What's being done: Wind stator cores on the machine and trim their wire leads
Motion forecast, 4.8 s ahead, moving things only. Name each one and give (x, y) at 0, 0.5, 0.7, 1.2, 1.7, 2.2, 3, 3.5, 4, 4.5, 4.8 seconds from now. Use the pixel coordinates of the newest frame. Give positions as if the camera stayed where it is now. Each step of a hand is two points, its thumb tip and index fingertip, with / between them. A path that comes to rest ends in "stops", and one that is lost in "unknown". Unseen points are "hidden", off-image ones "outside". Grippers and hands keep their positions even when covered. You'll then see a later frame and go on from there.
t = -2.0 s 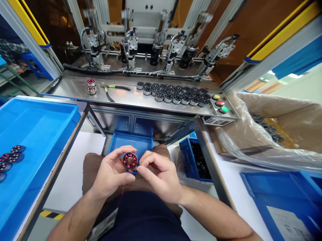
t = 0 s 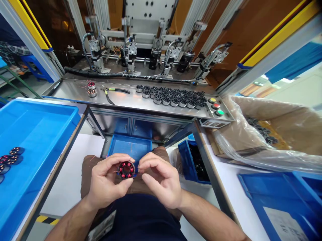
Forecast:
stator core with red windings: (126, 170) (127, 172) (128, 172) (131, 175) (131, 173) (130, 165) (131, 170) (133, 165) (134, 170) (135, 171) (137, 169)
left hand: (132, 176)/(132, 160) (133, 177)/(132, 159) (134, 180)/(134, 161) (137, 187)/(140, 169) (141, 180)/(131, 163) (121, 171)/(131, 157) (117, 173)/(133, 163) (133, 179)/(132, 160) (135, 178)/(129, 160) (124, 185)/(128, 158) (135, 168)/(141, 168)
right hand: (141, 173)/(138, 172) (142, 183)/(138, 183) (141, 185)/(138, 169) (137, 187)/(133, 185) (147, 175)/(140, 175) (142, 166)/(138, 170) (144, 172)/(140, 175) (146, 164)/(145, 172) (143, 162)/(143, 171) (146, 168)/(144, 172) (147, 175)/(144, 174)

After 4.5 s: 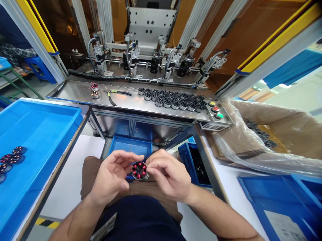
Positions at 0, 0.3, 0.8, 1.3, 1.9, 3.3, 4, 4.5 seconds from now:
stator core with red windings: (139, 171) (141, 169) (141, 168) (138, 174) (133, 177) (136, 167) (131, 154) (135, 161)
left hand: (129, 184)/(132, 158) (139, 168)/(144, 168) (140, 168)/(143, 164) (126, 158)/(142, 167) (122, 163)/(144, 175) (125, 148)/(143, 167) (133, 165)/(134, 147) (136, 173)/(136, 150)
right hand: (150, 168)/(148, 172) (151, 175)/(148, 174) (149, 173)/(146, 167) (147, 170)/(144, 173) (144, 175)/(138, 179) (143, 163)/(143, 167) (141, 159)/(145, 166) (148, 165)/(131, 165)

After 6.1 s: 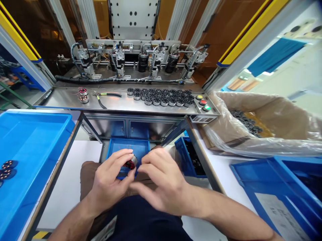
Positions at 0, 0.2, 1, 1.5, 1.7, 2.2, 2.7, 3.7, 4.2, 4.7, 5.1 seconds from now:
stator core with red windings: (131, 163) (131, 168) (115, 174) (95, 166) (89, 167) (85, 168) (112, 161) (109, 164) (110, 166) (112, 168) (113, 168)
green and black wire cutters: (104, 98) (104, 98) (104, 98) (104, 98) (99, 99) (114, 93) (141, 184) (136, 182) (134, 184) (134, 181) (135, 178)
left hand: (130, 167)/(134, 157) (130, 174)/(135, 161) (120, 182)/(118, 165) (101, 168)/(101, 162) (94, 169)/(92, 163) (93, 170)/(91, 158) (115, 166)/(111, 153) (113, 170)/(109, 158) (111, 169)/(111, 163) (112, 173)/(112, 166) (114, 174)/(114, 167)
right hand: (138, 180)/(143, 174) (142, 164)/(142, 168) (132, 165)/(131, 167) (105, 110)/(106, 99) (97, 108)/(103, 95) (112, 91)/(110, 98) (141, 202)/(133, 174) (139, 193)/(126, 172) (140, 194)/(124, 172) (139, 192)/(124, 168) (140, 188)/(126, 167)

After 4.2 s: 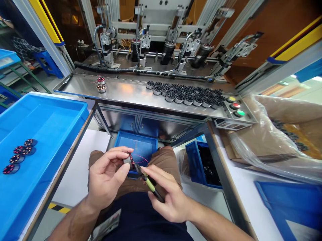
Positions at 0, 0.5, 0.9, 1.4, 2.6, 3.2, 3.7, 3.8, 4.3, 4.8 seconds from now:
stator core with red windings: (129, 161) (131, 165) (131, 164) (129, 161) (130, 162) (124, 156) (45, 176) (29, 183) (21, 153) (9, 162)
green and black wire cutters: (148, 182) (149, 179) (150, 176) (159, 182) (155, 185) (150, 171) (123, 91) (120, 93) (117, 93) (114, 89)
stator core with copper windings: (102, 88) (102, 88) (102, 88) (102, 88) (102, 88) (102, 88) (102, 88) (102, 88) (102, 88) (94, 88)
left hand: (127, 164)/(128, 158) (127, 167)/(129, 161) (128, 169)/(131, 162) (129, 167)/(131, 157) (127, 169)/(124, 164) (120, 165)/(120, 152) (34, 183)/(35, 168) (26, 185)/(18, 171) (33, 150)/(28, 142) (98, 85)/(96, 82)
right hand: (153, 193)/(139, 169) (153, 191)/(141, 165) (153, 186)/(142, 163) (163, 196)/(150, 168) (160, 205)/(144, 173) (156, 188)/(142, 164) (125, 101)/(123, 91) (122, 99)/(122, 91) (119, 97)/(119, 93) (113, 93)/(116, 89)

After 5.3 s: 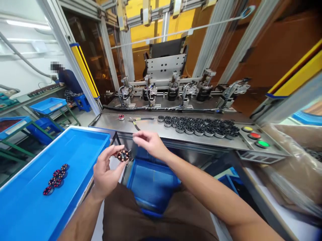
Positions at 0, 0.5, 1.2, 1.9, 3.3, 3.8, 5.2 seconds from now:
stator core with copper windings: (123, 156) (146, 184) (150, 183) (154, 191) (157, 200) stops
left hand: (126, 161)/(113, 145) (149, 193)/(135, 166) (154, 191)/(143, 167) (159, 203)/(147, 171) (158, 206)/(157, 189) stops
right hand: (132, 139)/(132, 138) (172, 216)/(175, 216) (155, 225)/(153, 221) (164, 207)/(171, 214) (168, 191)/(172, 200) (169, 187)/(170, 194) (173, 213)/(168, 214)

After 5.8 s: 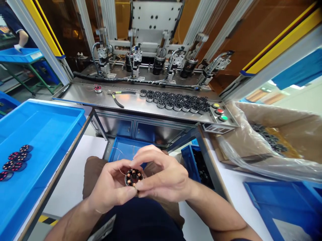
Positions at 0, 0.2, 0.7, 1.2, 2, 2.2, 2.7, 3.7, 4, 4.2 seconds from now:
stator core with copper windings: (134, 178) (134, 176) (132, 172) (133, 166) (133, 170) (133, 163) (135, 172) (132, 171) (134, 169) (132, 163)
left hand: (139, 191)/(142, 171) (140, 190)/(141, 167) (140, 180)/(130, 166) (125, 173)/(134, 161) (125, 172)/(136, 168) (131, 173)/(134, 163) (131, 169)/(140, 166) (119, 167)/(127, 156) (132, 162)/(143, 171) (127, 175)/(125, 156)
right hand: (138, 198)/(136, 192) (143, 188)/(140, 186) (145, 171)/(141, 176) (144, 168)/(141, 173) (145, 169)/(141, 173) (146, 166)/(143, 171) (147, 172)/(143, 175) (143, 169)/(140, 173) (143, 168)/(140, 172) (144, 160)/(140, 166)

